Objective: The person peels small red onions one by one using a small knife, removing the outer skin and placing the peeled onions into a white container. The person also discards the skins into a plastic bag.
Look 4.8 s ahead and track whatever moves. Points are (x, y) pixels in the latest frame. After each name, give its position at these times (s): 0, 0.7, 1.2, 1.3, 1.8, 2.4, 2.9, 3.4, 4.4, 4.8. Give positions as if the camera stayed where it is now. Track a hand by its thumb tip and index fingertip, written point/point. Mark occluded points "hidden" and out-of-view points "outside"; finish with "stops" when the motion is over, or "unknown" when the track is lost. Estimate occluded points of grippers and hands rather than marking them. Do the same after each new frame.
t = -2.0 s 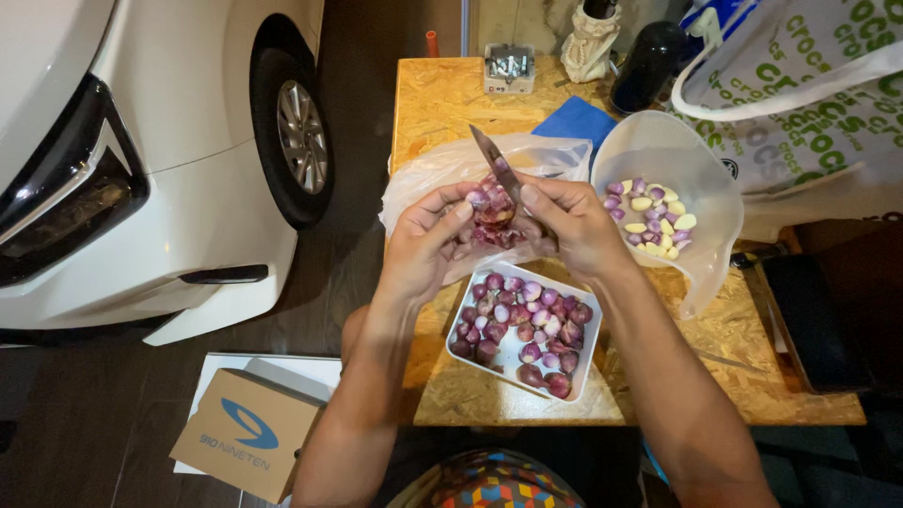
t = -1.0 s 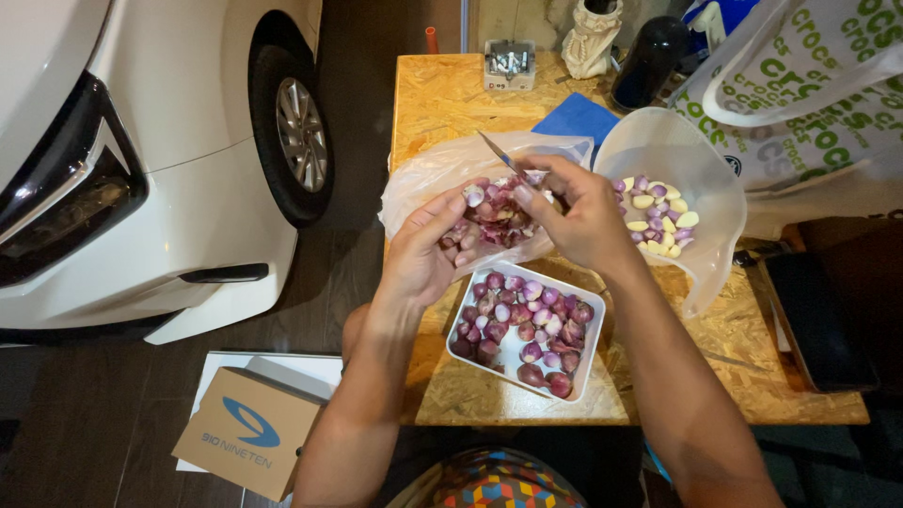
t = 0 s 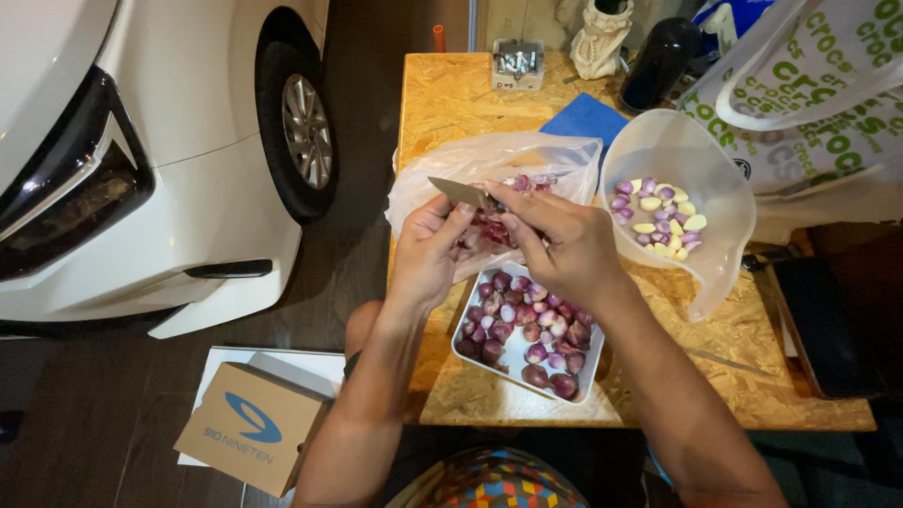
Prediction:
small knife: (474, 198) (505, 186) (480, 211) (476, 208) (470, 202) (484, 189) (492, 190) (480, 208) (528, 199) (507, 201)
left hand: (465, 208)/(481, 200) (467, 210)/(483, 198) (473, 215)/(481, 196) (468, 217)/(478, 201) (473, 209)/(481, 195) (480, 207)/(488, 194) (482, 212)/(494, 202) (480, 220)/(497, 216) (474, 214)/(485, 191) (484, 221)/(492, 204)
right hand: (511, 221)/(495, 185) (522, 205)/(507, 172) (511, 232)/(491, 186) (503, 226)/(484, 181) (493, 224)/(481, 176) (507, 209)/(491, 185) (518, 208)/(498, 195) (513, 230)/(490, 185) (519, 215)/(513, 184) (510, 219)/(507, 191)

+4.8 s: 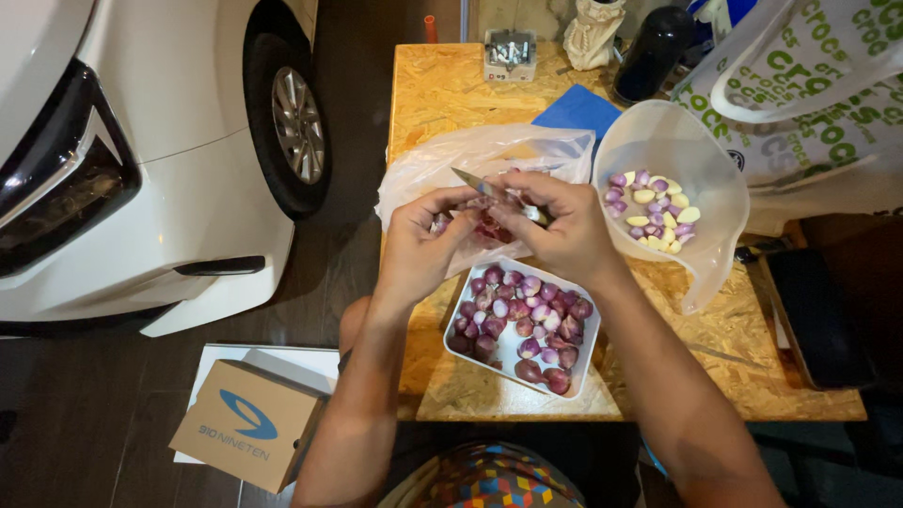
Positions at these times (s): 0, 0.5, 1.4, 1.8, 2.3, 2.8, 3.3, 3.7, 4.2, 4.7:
small knife: (497, 193) (488, 194) (464, 203) (490, 192) (529, 169) (532, 171) (508, 190) (532, 178) (541, 156) (529, 164)
small red onion: (473, 206) (471, 202) (466, 204) (476, 199) (475, 205) (477, 203) (480, 212) (493, 206) (476, 192) (471, 191)
left hand: (474, 214)/(482, 196) (472, 208)/(484, 197) (467, 210)/(477, 191) (475, 209)/(478, 188) (479, 221)/(478, 184) (472, 220)/(489, 170) (483, 226)/(493, 171) (481, 215)/(489, 195) (456, 194)/(478, 196) (450, 191)/(479, 189)
right hand: (500, 212)/(497, 184) (502, 218)/(497, 176) (495, 222)/(476, 180) (509, 208)/(486, 183) (526, 203)/(515, 198) (516, 201)/(515, 192) (489, 217)/(491, 204) (513, 212)/(512, 194) (524, 198)/(528, 192) (518, 194)/(517, 171)

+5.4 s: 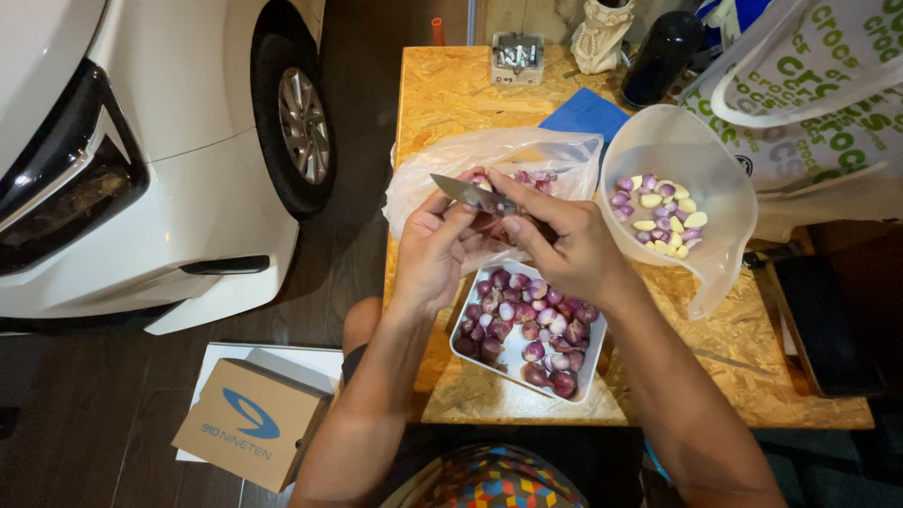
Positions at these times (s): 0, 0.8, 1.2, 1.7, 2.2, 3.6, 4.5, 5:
small knife: (480, 198) (482, 198) (486, 183) (524, 151) (525, 169) (494, 182) (509, 170) (510, 173)
left hand: (465, 204)/(477, 178) (478, 208)/(491, 192) (482, 206)/(493, 183) (472, 204)/(477, 183) (484, 214)/(480, 187) (477, 207)/(501, 184) (439, 194)/(469, 179) (451, 196)/(488, 178)
right hand: (507, 223)/(494, 171) (512, 224)/(496, 180) (515, 211)/(506, 175) (548, 178)/(526, 156) (520, 194)/(527, 188) (522, 202)/(501, 180) (528, 194)/(507, 181) (522, 199)/(525, 170)

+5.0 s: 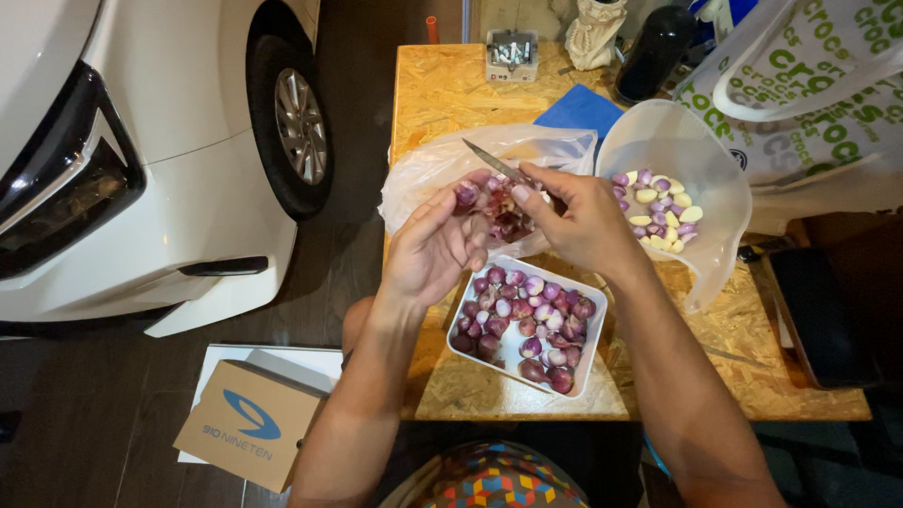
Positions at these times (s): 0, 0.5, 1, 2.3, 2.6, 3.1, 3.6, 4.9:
small knife: (505, 169) (466, 202) (470, 194) (495, 191) (485, 186) (470, 208) (474, 206) (483, 221)
small red onion: (464, 195) (467, 189) (467, 193) (474, 197) (473, 198) (464, 193) (473, 204) (476, 216)
left hand: (446, 193)/(483, 175) (444, 198)/(469, 168) (460, 203)/(469, 174) (464, 209)/(466, 173) (465, 209)/(469, 182) (450, 208)/(455, 183) (463, 220)/(468, 181) (464, 222)/(475, 201)
right hand: (517, 196)/(520, 166) (498, 227)/(484, 176) (501, 220)/(488, 178) (516, 217)/(494, 185) (515, 215)/(494, 184) (498, 232)/(484, 179) (506, 232)/(489, 191) (514, 241)/(492, 204)

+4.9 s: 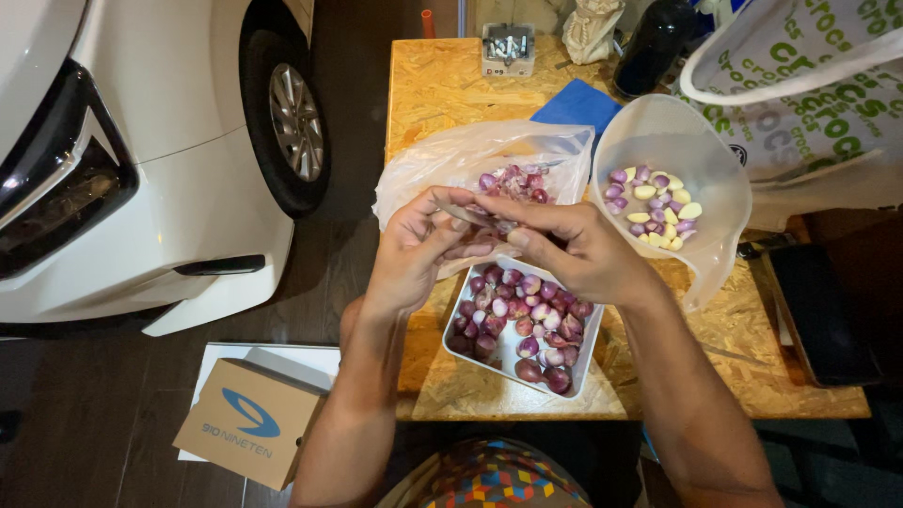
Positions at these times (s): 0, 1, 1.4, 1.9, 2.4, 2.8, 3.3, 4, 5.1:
small knife: (478, 220) (486, 192) (495, 206) (494, 205) (482, 192) (478, 200) (520, 159) (475, 191) (478, 182)
right hand: (510, 240)/(487, 202) (520, 213)/(489, 195) (508, 233)/(486, 185) (499, 219)/(478, 188) (517, 212)/(488, 195) (512, 218)/(489, 197) (551, 184)/(527, 170) (505, 211)/(491, 158) (514, 203)/(485, 190)

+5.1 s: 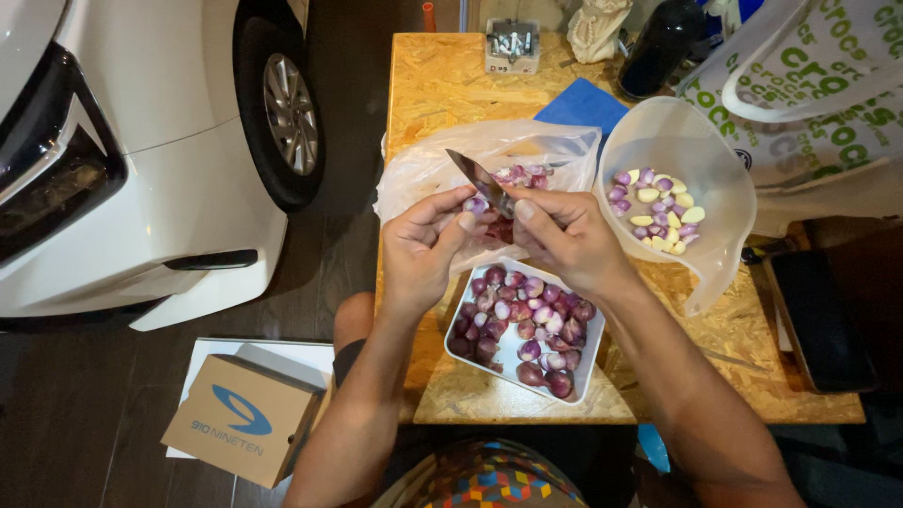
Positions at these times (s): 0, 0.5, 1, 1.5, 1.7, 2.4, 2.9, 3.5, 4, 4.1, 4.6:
small knife: (487, 185) (501, 185) (494, 184) (480, 206) (478, 206) (509, 176) (477, 209) (470, 209) (479, 209) (473, 211) (507, 202)
left hand: (469, 216)/(475, 190) (464, 220)/(480, 193) (457, 212)/(463, 186) (458, 210)/(470, 195) (459, 209)/(467, 202) stops
right hand: (523, 207)/(493, 193) (533, 198)/(510, 219) (522, 213)/(499, 172) (500, 226)/(485, 181) (507, 225)/(491, 185) (519, 211)/(510, 168) (504, 230)/(496, 179) (501, 231)/(482, 187) (506, 231)/(491, 184) (503, 232)/(490, 184) (511, 220)/(497, 177)

